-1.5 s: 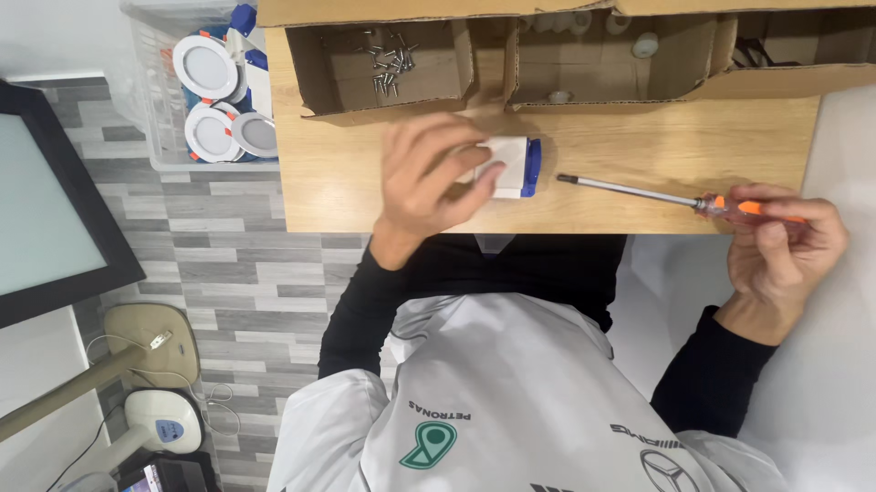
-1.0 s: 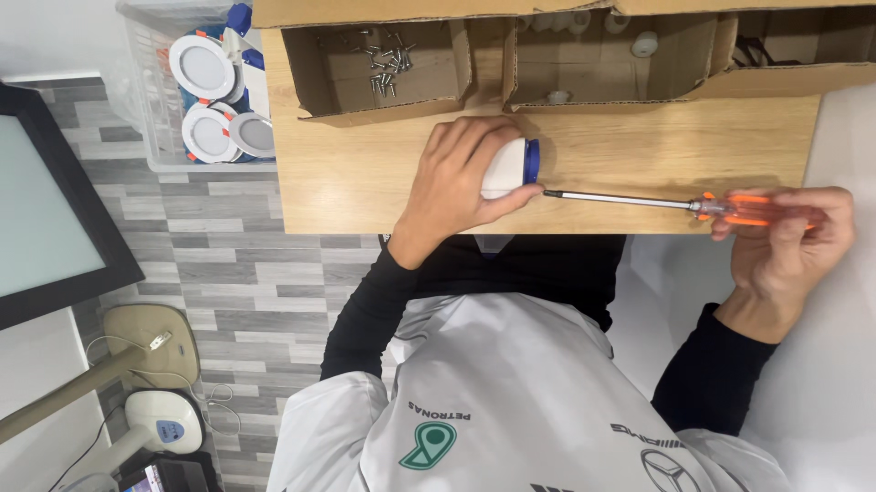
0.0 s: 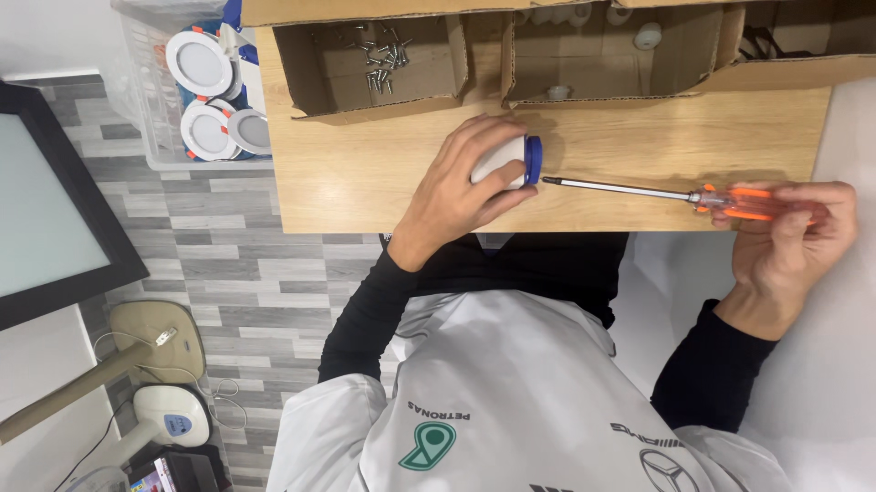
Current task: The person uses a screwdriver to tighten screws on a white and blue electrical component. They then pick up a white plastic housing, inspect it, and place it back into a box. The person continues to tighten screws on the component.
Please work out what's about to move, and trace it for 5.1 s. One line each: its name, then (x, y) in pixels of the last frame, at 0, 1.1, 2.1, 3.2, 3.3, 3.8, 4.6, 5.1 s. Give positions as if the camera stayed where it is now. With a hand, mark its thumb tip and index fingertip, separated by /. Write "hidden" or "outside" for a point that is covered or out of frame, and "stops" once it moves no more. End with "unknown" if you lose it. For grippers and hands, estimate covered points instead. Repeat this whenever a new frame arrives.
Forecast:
orange-handled screwdriver: (684, 197) (664, 206) (661, 206) (660, 203) (659, 204) (661, 204) (665, 199) (667, 194)
left hand: (539, 188)/(518, 168) (534, 191)/(540, 169) (533, 189)/(541, 168) (536, 189)/(542, 166) (537, 188)/(541, 167) (521, 189)/(539, 169) stops
right hand: (798, 211)/(785, 199) (755, 201)/(737, 200) (718, 213)/(720, 203) (705, 232)/(733, 191) (734, 193)/(712, 188) (699, 224)/(739, 208) (707, 220)/(741, 201) (726, 206)/(753, 181)

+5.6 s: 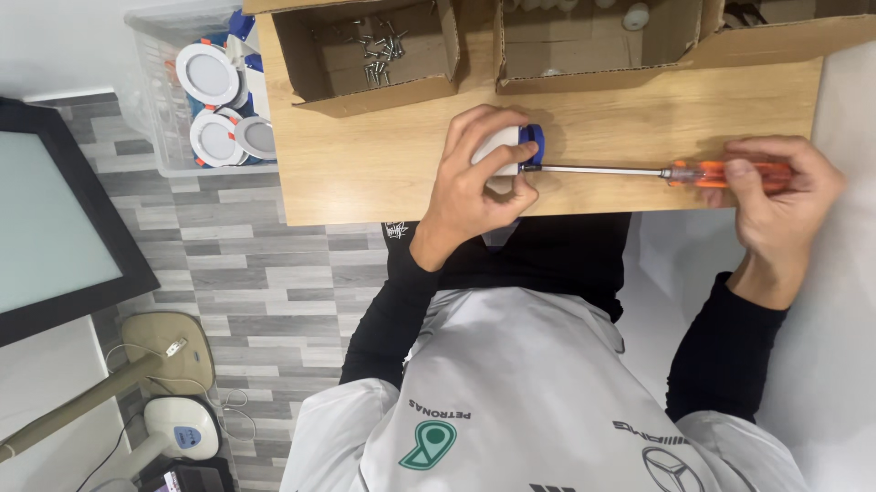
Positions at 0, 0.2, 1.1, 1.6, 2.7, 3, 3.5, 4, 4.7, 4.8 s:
orange-handled screwdriver: (662, 172) (663, 169) (670, 163) (682, 165) (683, 145) (679, 144) (695, 126) (715, 121) (700, 131) (698, 134)
blue and black socket insert: (532, 145) (531, 146) (534, 144) (534, 143) (527, 152) (527, 152) (527, 152) (533, 142) (549, 129) (549, 132)
white plastic housing: (495, 152) (496, 152) (499, 150) (498, 149) (493, 152) (493, 152) (493, 152) (498, 153) (516, 140) (517, 141)
small metal screw: hidden hidden (528, 169) (532, 167) (412, 112) (368, 45) hidden hidden hidden hidden
left hand: (517, 168)/(530, 154) (520, 171)/(530, 156) (529, 170)/(533, 153) (538, 169)/(532, 161) (416, 122)/(413, 125) (377, 50)/(375, 62) (390, 64)/(380, 77) (520, 176)/(496, 101) (560, 173)/(543, 115) (554, 161)/(543, 119)
right hand: (729, 152)/(732, 148) (722, 169)/(743, 153) (731, 168)/(756, 157) (750, 181)/(771, 178) (762, 146)/(786, 142) (758, 146)/(781, 138) (769, 143)/(791, 128) (812, 119)/(827, 112) (803, 111)/(809, 111) (798, 113)/(806, 112)

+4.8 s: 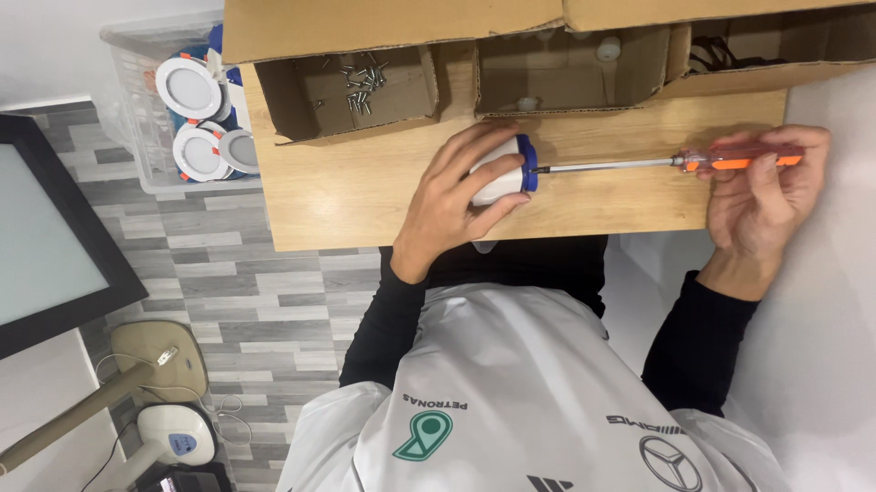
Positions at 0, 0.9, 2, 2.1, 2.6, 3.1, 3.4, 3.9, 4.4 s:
orange-handled screwdriver: (671, 163) (663, 171) (647, 190) (646, 194) stops
left hand: (532, 196)/(520, 159) (518, 187)/(527, 165) (518, 188)/(528, 168) (512, 186)/(526, 169) stops
right hand: (761, 149)/(770, 146) (747, 153)/(757, 150) (780, 203)/(714, 171) (724, 171)/(700, 176) (688, 205)/(716, 188) (696, 195)/(711, 186) (685, 211)/(720, 192) (699, 201)/(714, 192) (724, 180)/(703, 179)

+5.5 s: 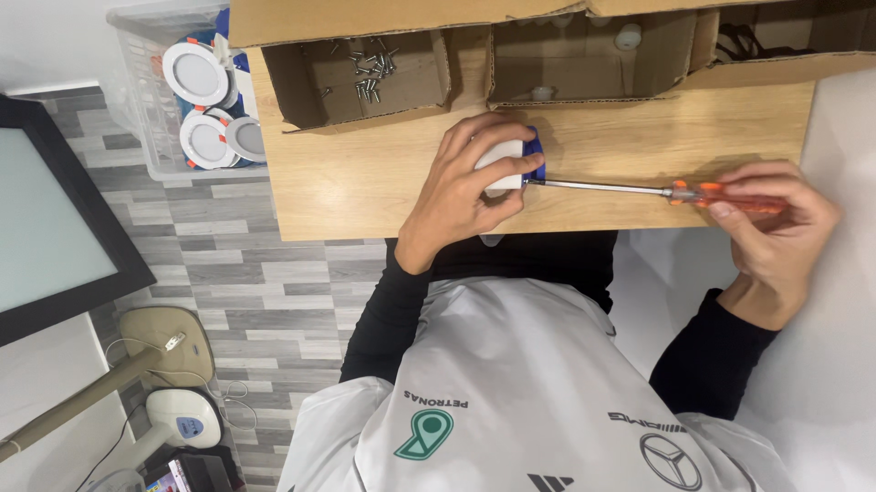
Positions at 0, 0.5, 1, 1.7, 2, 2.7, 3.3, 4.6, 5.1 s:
orange-handled screwdriver: (664, 193) (663, 191) (661, 183) (665, 184) (660, 188) (669, 200) (670, 209) (643, 155) (640, 151)
blue and black socket insert: (534, 157) (535, 156) (536, 159) (537, 162) (533, 169) (526, 169) (523, 182) (529, 176) (532, 178)
left hand: (520, 180)/(540, 163) (524, 180)/(541, 162) (516, 181)/(539, 165) (520, 181)/(540, 170) (521, 187)/(537, 173) (527, 197)/(532, 179) (540, 216)/(542, 205) (524, 207)/(504, 171) (554, 213)/(545, 159)
right hand: (709, 201)/(732, 189) (732, 172)/(725, 178) (709, 197)/(731, 172) (717, 207)/(739, 193) (733, 182)/(715, 187) (721, 232)/(734, 228) (725, 245)/(739, 242) (682, 181)/(684, 189) (645, 180)/(661, 181)

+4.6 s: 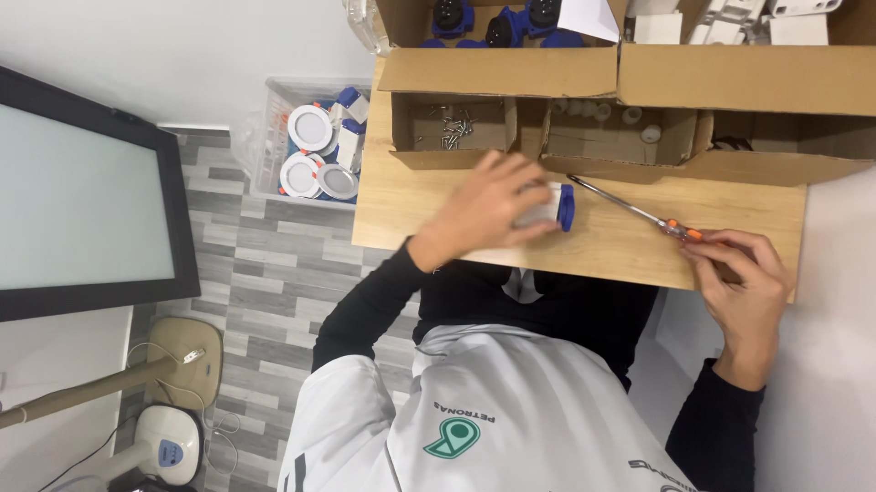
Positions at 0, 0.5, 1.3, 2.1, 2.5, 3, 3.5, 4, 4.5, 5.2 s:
orange-handled screwdriver: (660, 223) (655, 211) (662, 210) (662, 210) (662, 210) (661, 208) (674, 219) (821, 145) (722, 50) (742, 47)
blue and black socket insert: (565, 206) (567, 213) (570, 218) (588, 218) (550, 147) (390, 151) (338, 106) (368, 36) outside outside
white plastic housing: (539, 204) hidden hidden hidden (561, 220) stops
black rubber gasket: hidden hidden hidden (610, 224) (805, 142) hidden hidden hidden hidden hidden
left hand: (558, 228)/(546, 201) (581, 243)/(579, 200) (585, 247)/(592, 206) (599, 246)/(605, 212) (547, 201)/(540, 140) (376, 183)/(365, 148) (295, 163)/(312, 93) (345, 41)/(394, 5) outside outside
right hand: (691, 242)/(691, 246) (657, 228)/(669, 227) (597, 210)/(595, 199) (625, 214)/(623, 209) (838, 155)/(828, 146) (627, 211)/(628, 199) (659, 215)/(644, 206) (798, 119)/(784, 114) outside/(664, 30) (763, 11)/(669, 37)

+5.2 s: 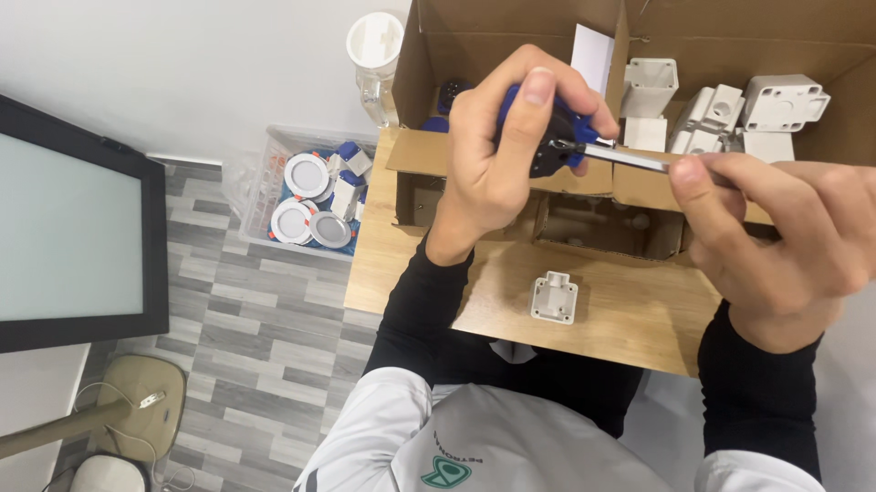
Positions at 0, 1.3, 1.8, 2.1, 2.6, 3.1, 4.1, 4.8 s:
orange-handled screwdriver: (732, 180) (726, 175) (694, 181) (708, 174) (698, 176) (702, 171) (702, 166) (699, 175)
blue and black socket insert: (547, 130) (546, 112) (528, 109) (521, 110) (529, 113) (533, 107) (525, 96) (528, 105)
left hand: (548, 76)/(584, 115) (549, 57)/(585, 98) (538, 70)/(566, 95) (526, 67)/(568, 88) (538, 70)/(578, 96) (533, 56)/(575, 90) (521, 47)/(563, 78) (527, 59)/(563, 89)
right hand: (753, 158)/(670, 170) (744, 158)/(642, 147) (662, 147)/(618, 149) (658, 135)/(631, 148) (669, 140)/(624, 155) (663, 139)/(627, 149) (693, 134)/(618, 140) (646, 137)/(617, 147)

